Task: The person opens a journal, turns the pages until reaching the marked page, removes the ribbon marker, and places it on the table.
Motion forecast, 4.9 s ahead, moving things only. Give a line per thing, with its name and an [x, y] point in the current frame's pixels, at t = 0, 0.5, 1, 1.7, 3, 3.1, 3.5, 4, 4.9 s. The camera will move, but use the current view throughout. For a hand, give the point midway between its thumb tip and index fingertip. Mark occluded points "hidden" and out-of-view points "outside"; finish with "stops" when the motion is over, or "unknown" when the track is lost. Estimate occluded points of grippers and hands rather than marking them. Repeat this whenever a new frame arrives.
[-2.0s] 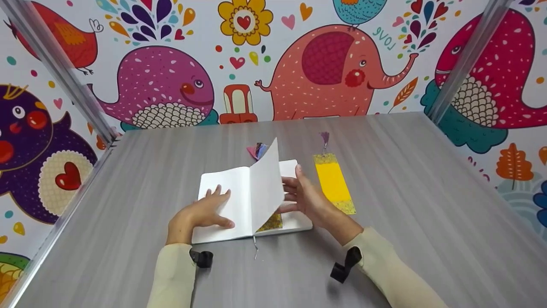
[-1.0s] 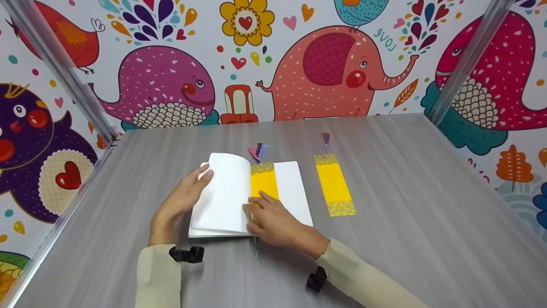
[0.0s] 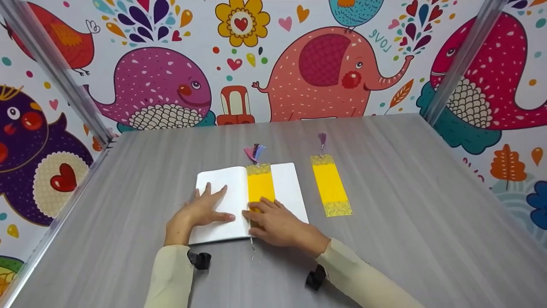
yellow bookmark with blue tassel: [262, 196] [262, 196] [262, 196] [262, 200] [306, 150] [318, 145] [348, 139] [352, 138] [360, 180]
right hand: [245, 227] [252, 204] [266, 190] [267, 199] [318, 148] [330, 143] [358, 137] [363, 137] [368, 183]

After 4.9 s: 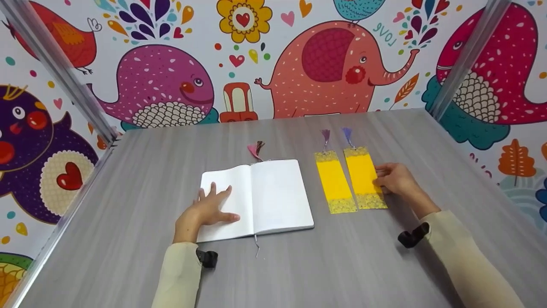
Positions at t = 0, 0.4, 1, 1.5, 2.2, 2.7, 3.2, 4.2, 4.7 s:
right hand: [373, 179] [370, 180] [341, 174] [301, 206] [295, 220] [295, 221] [295, 221] [303, 185] [290, 185]

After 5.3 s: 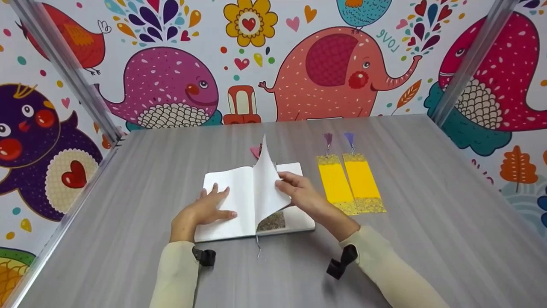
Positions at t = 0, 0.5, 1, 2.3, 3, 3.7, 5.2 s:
cream bookmark with brown tassel: [272, 220] [272, 220] [272, 220] [272, 220] [272, 220] [269, 198] [316, 164]
left hand: [232, 205] [220, 183] [218, 174] [237, 207] [237, 208] unknown
right hand: [273, 183] [248, 215] [252, 224] [251, 213] [273, 184] [273, 193] [325, 162]

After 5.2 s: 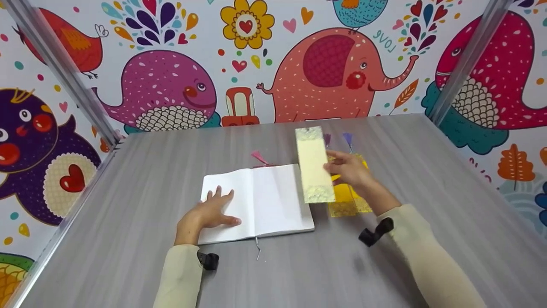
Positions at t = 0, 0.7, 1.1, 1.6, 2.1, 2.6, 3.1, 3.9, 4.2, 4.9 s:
cream bookmark with brown tassel: [315, 165] [390, 149] [382, 148] [386, 153] [391, 178] stops
right hand: [324, 162] [397, 148] [392, 148] [397, 158] [402, 179] [399, 183] [383, 171] [321, 191] [302, 206] [284, 222]

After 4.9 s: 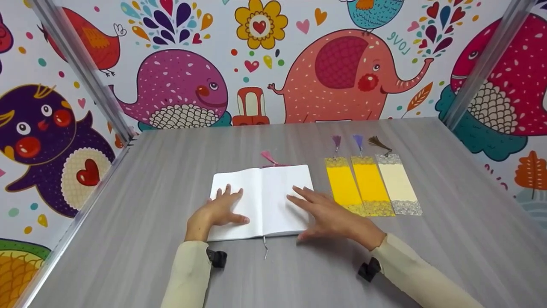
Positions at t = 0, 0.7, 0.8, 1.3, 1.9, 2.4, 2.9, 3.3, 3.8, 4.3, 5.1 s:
right hand: [292, 222] [295, 225] [295, 227] [296, 226] [308, 195] [310, 185] [300, 184] [279, 191] [265, 209] [262, 228] [264, 233]

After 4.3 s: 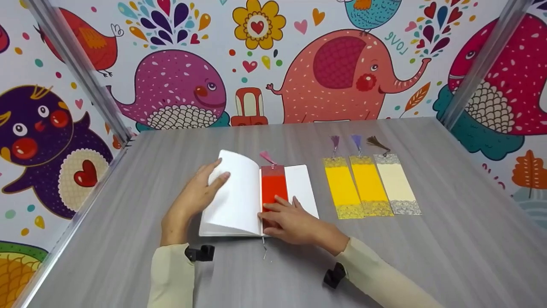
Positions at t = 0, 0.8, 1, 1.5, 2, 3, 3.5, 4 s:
left hand: [224, 170] [245, 202] [244, 206] [245, 209] unknown
right hand: [260, 228] [263, 233] [262, 233] [262, 223] [275, 193] [279, 201] [279, 201] [285, 196]

